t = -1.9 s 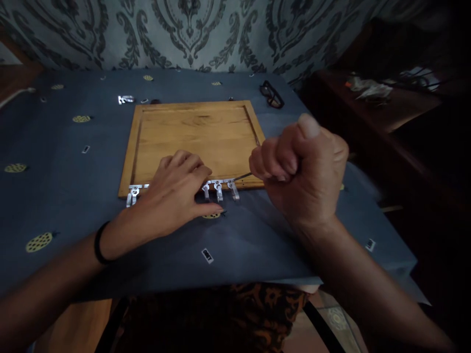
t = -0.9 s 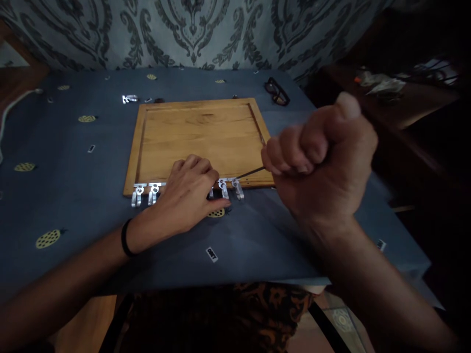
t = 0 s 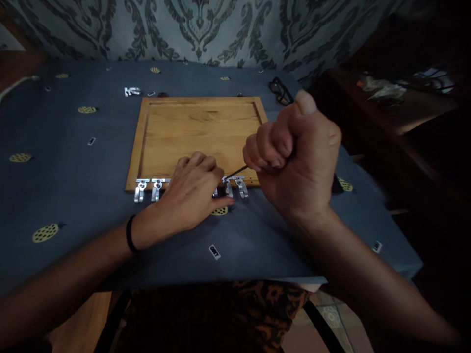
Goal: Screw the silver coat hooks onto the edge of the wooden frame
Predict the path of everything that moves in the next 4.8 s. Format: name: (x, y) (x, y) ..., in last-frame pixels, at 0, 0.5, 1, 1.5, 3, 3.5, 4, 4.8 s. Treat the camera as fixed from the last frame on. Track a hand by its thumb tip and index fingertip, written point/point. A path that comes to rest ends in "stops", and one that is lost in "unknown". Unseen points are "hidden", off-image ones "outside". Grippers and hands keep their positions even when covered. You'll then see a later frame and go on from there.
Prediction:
yellow and black screwdriver: (256, 162) (247, 162) (276, 151) (257, 163) (325, 174) (347, 237) (370, 288) (332, 272)

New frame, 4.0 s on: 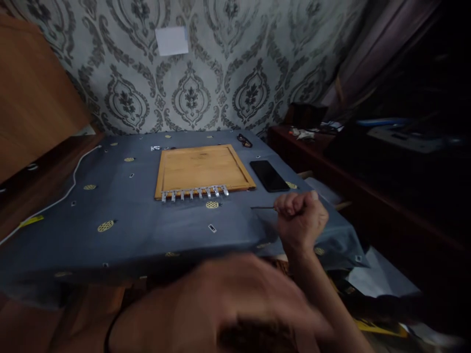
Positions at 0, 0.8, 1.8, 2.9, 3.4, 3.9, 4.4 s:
yellow and black screwdriver: (276, 208) (265, 209) (265, 197) (224, 167) (220, 165) (214, 161) (214, 159)
left hand: (250, 268)/(239, 235) (220, 206)/(211, 190) (225, 201)/(212, 192) (221, 199)/(214, 193) stops
right hand: (313, 187)/(299, 212) (277, 210)/(272, 231) (291, 186)/(295, 216) (230, 143)/(241, 163) (230, 135)/(233, 165) (214, 144)/(214, 160) (214, 135)/(216, 155)

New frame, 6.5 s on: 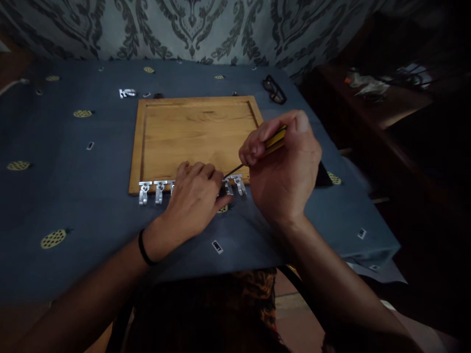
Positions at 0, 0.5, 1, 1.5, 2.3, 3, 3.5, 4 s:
yellow and black screwdriver: (256, 155) (251, 156) (240, 162) (239, 160) (236, 161) (289, 146) (302, 144) (292, 144)
left hand: (228, 196)/(219, 185) (228, 196)/(219, 185) (229, 196)/(220, 184) (229, 197)/(219, 185) (230, 196)/(219, 183) (229, 197)/(217, 186) (230, 194)/(216, 178) (107, 144)/(108, 142)
right hand: (325, 88)/(269, 143) (266, 112)/(255, 147) (245, 100)/(253, 156) (274, 62)/(252, 152) (270, 75)/(247, 158) (383, 47)/(319, 137) (397, 53)/(328, 131) (355, 68)/(320, 127)

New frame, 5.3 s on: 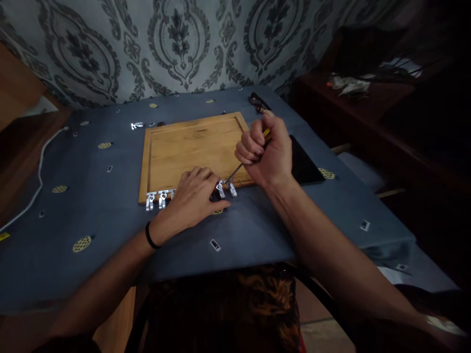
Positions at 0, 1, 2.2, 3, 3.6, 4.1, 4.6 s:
yellow and black screwdriver: (247, 157) (267, 148) (268, 148) (248, 148) (240, 147) (243, 150) (240, 156)
silver coat hook: (136, 126) (136, 126) (136, 126) (136, 126) (136, 124) (132, 134) (126, 145)
left hand: (227, 202)/(221, 186) (231, 200)/(220, 185) (233, 197)/(221, 185) (114, 152)/(110, 149) (140, 127)/(136, 121) unknown
right hand: (262, 100)/(265, 145) (305, 76)/(295, 136) (302, 80)/(297, 137) (258, 101)/(262, 143) (246, 107)/(252, 150) (248, 107)/(253, 151) unknown

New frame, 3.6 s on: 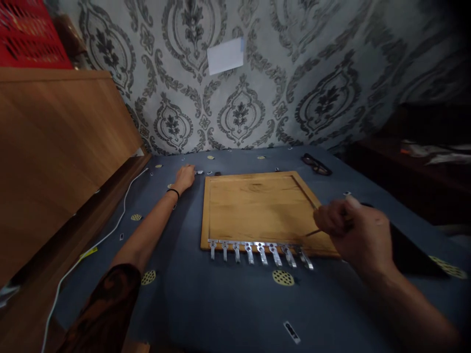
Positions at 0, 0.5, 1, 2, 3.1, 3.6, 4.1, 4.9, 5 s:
yellow and black screwdriver: (328, 226) (333, 230) (330, 234) (322, 244) outside (417, 318) (382, 300) (385, 307) (387, 308)
silver coat hook: (198, 172) (194, 180) (190, 190) hidden (348, 352) (344, 268) (321, 258) stops

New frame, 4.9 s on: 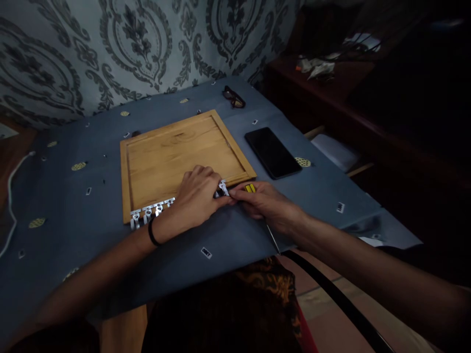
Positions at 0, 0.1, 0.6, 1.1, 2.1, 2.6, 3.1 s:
yellow and black screwdriver: (258, 206) (259, 206) (281, 178) (256, 174) (243, 174) (248, 178) hidden
right hand: (225, 191)/(233, 197) (225, 191)/(233, 197) (250, 156)/(253, 171) (269, 140)/(262, 181) (294, 167)/(268, 170) (279, 167)/(269, 199) unknown

